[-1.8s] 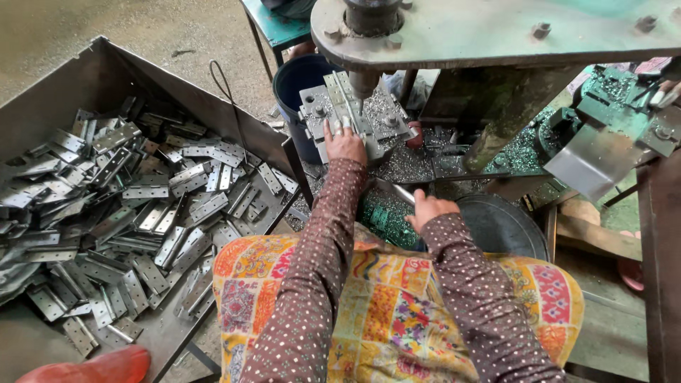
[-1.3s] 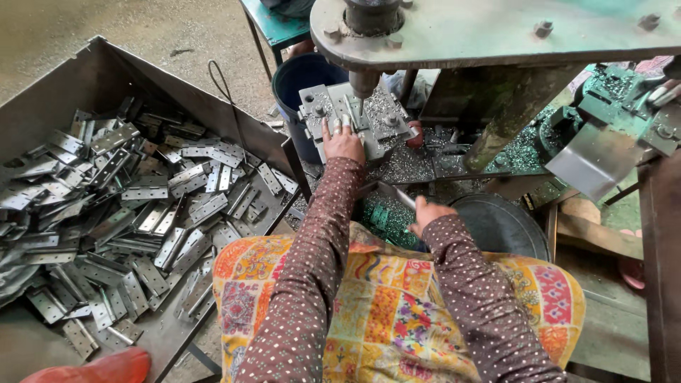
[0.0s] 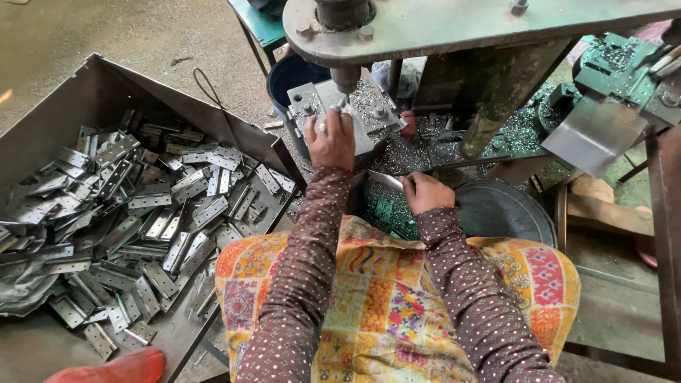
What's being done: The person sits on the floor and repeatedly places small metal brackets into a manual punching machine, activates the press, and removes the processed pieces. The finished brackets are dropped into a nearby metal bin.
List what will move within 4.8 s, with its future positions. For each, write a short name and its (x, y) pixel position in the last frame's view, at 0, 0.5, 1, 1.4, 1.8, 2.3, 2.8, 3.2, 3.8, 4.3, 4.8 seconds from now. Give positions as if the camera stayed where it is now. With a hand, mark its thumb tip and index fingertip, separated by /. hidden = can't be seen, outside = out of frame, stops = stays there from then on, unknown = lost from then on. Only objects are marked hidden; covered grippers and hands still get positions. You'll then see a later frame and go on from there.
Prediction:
bent metal press lever: (385, 180) (389, 180) (389, 197) (390, 187) (387, 185) (390, 194) (383, 199) (376, 173) (371, 169) (380, 179) (381, 184)
steel hinge: (336, 110) (351, 139) (344, 125) (338, 117) (338, 113) (336, 107) (321, 105) (326, 99) stops
steel hinge: hidden hidden hidden hidden hidden hidden hidden hidden (191, 289) (179, 230) (336, 139)
left hand: (350, 122)/(344, 125) (364, 164)/(349, 153) (351, 144)/(347, 139) (351, 138)/(347, 139) (346, 139)/(344, 137) (344, 141)/(347, 138) (339, 139)/(339, 126) (197, 247)/(176, 235) (194, 299)/(187, 287) (184, 235)/(180, 226) (343, 161)/(332, 153)
right hand: (403, 178)/(411, 183) (403, 178)/(412, 181) (404, 214)/(419, 219) (403, 213)/(419, 205) (404, 220)/(417, 199) (403, 227)/(420, 216) (408, 217)/(423, 214) (407, 179)/(415, 178) (407, 179)/(414, 179) (399, 186)/(409, 183) (397, 186)/(406, 184)

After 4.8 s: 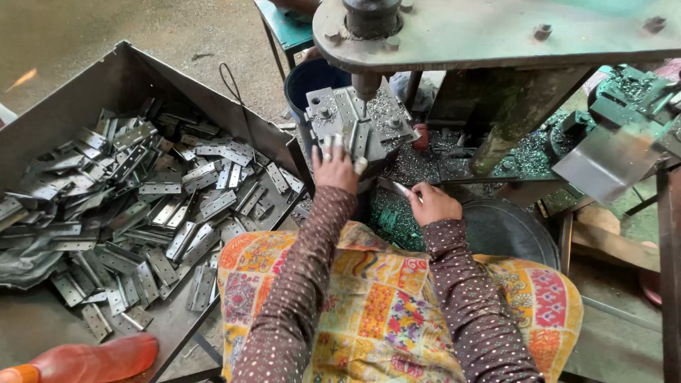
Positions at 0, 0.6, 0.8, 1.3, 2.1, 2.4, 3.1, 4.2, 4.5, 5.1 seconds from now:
bent metal press lever: (394, 186) (397, 195) (394, 201) (392, 206) (395, 198) (392, 202) (395, 206) (391, 186) stops
steel hinge: (349, 106) (349, 106) (349, 106) (349, 106) (342, 90) hidden hidden hidden hidden hidden
steel hinge: (353, 139) (355, 132) (353, 129) (354, 129) (350, 119) (348, 112) (348, 104) (353, 138) (359, 150) (359, 135)
left hand: (358, 162)/(348, 154) (365, 155)/(361, 159) (365, 152)/(361, 156) (364, 151)/(360, 155) (365, 147)/(359, 154) (357, 140)/(354, 145) (353, 139)/(351, 143) (346, 150)/(348, 130) (341, 151)/(338, 139) (361, 156)/(356, 161)
right hand: (410, 190)/(418, 188) (411, 230)/(425, 216) (409, 231)/(423, 216) (405, 241)/(421, 225) (409, 236)/(421, 213) (403, 240)/(420, 225) (408, 224)/(419, 235) (406, 192)/(412, 190) stops

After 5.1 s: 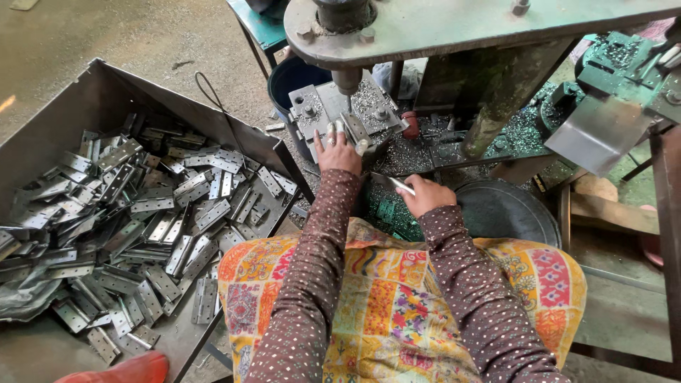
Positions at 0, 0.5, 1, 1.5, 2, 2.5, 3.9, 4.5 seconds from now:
bent metal press lever: (390, 182) (392, 194) (392, 194) (393, 195) (394, 200) (383, 170) (383, 169) (393, 180)
steel hinge: (349, 130) (345, 123) (340, 112) (339, 105) (335, 102) (330, 98) stops
steel hinge: hidden hidden hidden hidden hidden hidden (176, 306) (230, 198)
left hand: (353, 152)/(349, 157) (352, 146)/(348, 150) (350, 142)/(347, 150) (348, 141)/(346, 144) (348, 138)/(343, 143) (198, 253)/(182, 258) (177, 308)/(178, 296) (237, 208)/(238, 197)
right hand: (400, 189)/(410, 185) (407, 214)/(422, 217) (414, 215)/(419, 215) (407, 223)/(425, 223) (408, 225)/(424, 219) (412, 179)/(424, 176) (411, 179)/(421, 176) (401, 189)/(413, 182)

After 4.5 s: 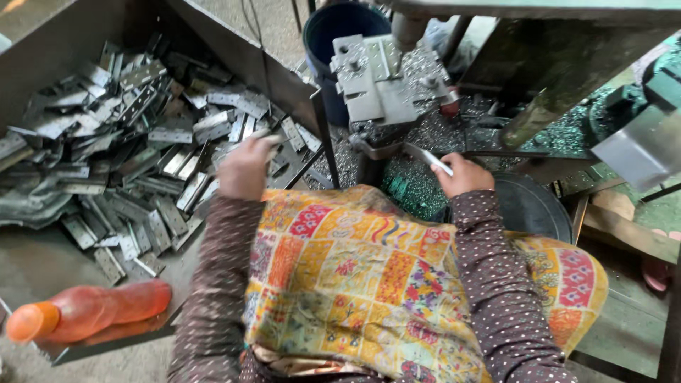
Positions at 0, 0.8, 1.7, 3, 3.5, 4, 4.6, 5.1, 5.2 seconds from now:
bent metal press lever: (426, 156) (417, 160) (412, 177) (419, 162) (414, 157) (415, 155) (416, 168) (416, 164) (413, 175)
steel hinge: (384, 60) (384, 60) (370, 48) hidden hidden hidden hidden hidden hidden
steel hinge: (264, 144) (382, 93) (376, 83) (374, 69) (389, 105) (373, 103) (382, 94) (378, 86) (377, 82)
left hand: (269, 156)/(272, 144) (386, 121)/(383, 117) (386, 118)/(378, 122) (379, 104)/(375, 105) (402, 122)/(398, 117) (385, 112)/(355, 88) (384, 112)/(383, 94) (381, 120)/(379, 115) (383, 109)/(380, 109)
right hand: (433, 166)/(445, 161) (425, 175)/(440, 171) (419, 218)/(436, 206) (425, 182)/(439, 173) (431, 163)/(443, 162) (429, 162)/(440, 164) (424, 199)/(439, 188) (426, 202)/(442, 184) (423, 209)/(438, 194)

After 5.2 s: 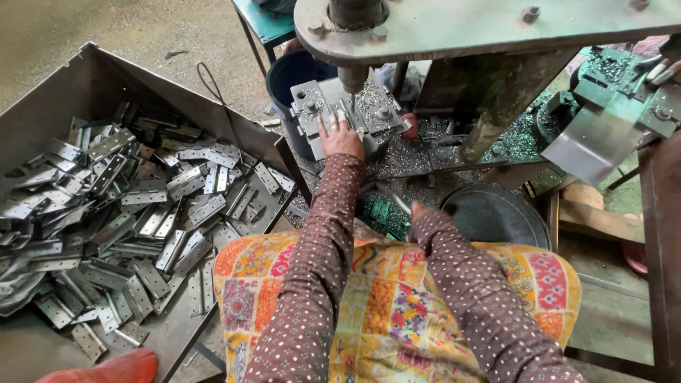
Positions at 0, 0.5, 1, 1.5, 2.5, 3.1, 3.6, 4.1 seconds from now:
bent metal press lever: (392, 197) (397, 187) (392, 188) (397, 189) (383, 171) stops
steel hinge: (344, 116) (344, 108) (342, 111) (345, 106) (332, 95) stops
steel hinge: (201, 289) (201, 289) (201, 289) (201, 289) (201, 289) (201, 289) (201, 289) (189, 272)
left hand: (353, 139)/(350, 139) (353, 139)/(349, 139) (355, 140)/(353, 142) (353, 143)/(353, 146) (190, 273)/(196, 262) (190, 272)/(196, 260) (186, 273)/(189, 257) (195, 269)/(186, 260)
right hand: (405, 229)/(417, 212) (410, 221)/(423, 204) (406, 222)/(420, 207) (405, 231)/(420, 219) (411, 182)/(423, 180) stops

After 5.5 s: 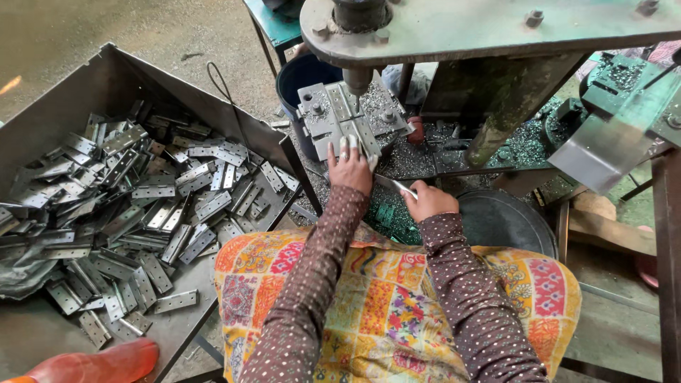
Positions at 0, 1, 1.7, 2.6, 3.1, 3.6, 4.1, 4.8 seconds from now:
bent metal press lever: (394, 185) (394, 204) (392, 199) (392, 184) (390, 186) (389, 184) (393, 195) (392, 204)
steel hinge: (343, 102) (335, 82) hidden hidden hidden hidden hidden hidden
steel hinge: (355, 137) (346, 114) (340, 109) (358, 144) (347, 116) (342, 133) (352, 126) (353, 130)
left hand: (366, 167)/(360, 163) (363, 138)/(354, 146) (352, 139)/(348, 146) (365, 161)/(361, 150) (355, 118)/(349, 114) (349, 160)/(339, 143) (360, 148)/(355, 156) (360, 152)/(354, 157)
right hand: (404, 192)/(415, 189) (409, 232)/(423, 219) (406, 229)/(423, 219) (402, 190)/(412, 185) (402, 192)/(414, 189) (403, 189)/(413, 188) (407, 228)/(419, 211) (405, 237)/(419, 219)

